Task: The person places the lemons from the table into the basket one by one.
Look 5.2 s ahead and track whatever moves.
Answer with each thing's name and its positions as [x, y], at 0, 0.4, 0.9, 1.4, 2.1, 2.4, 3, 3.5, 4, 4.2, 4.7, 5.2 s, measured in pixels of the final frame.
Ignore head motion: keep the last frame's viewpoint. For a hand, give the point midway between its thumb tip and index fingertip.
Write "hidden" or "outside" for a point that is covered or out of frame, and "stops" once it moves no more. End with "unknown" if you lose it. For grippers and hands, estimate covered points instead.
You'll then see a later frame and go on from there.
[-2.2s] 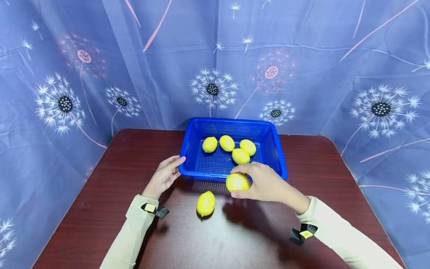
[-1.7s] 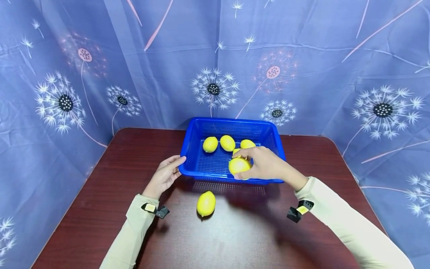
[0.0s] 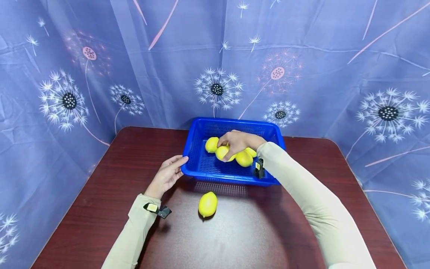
right hand: [222, 154] [222, 156] [221, 146] [224, 160] [219, 191] [214, 205] [208, 206] [206, 207] [207, 206] [207, 206] [208, 208] [209, 205]

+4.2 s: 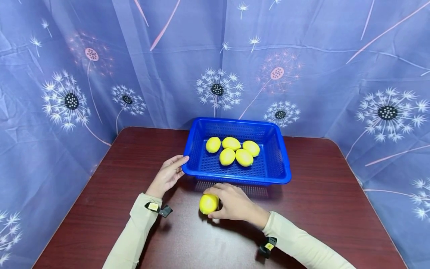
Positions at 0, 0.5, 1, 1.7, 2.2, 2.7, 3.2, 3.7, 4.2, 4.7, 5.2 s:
yellow lemon: [209, 204] [209, 206] [210, 202] [212, 173] [213, 156] [211, 150] [209, 152] [209, 154] [207, 159] stops
right hand: [208, 205] [208, 207] [210, 203] [212, 174] [213, 157] [210, 150] [209, 152] [209, 155] [209, 152] [218, 150] [230, 152]

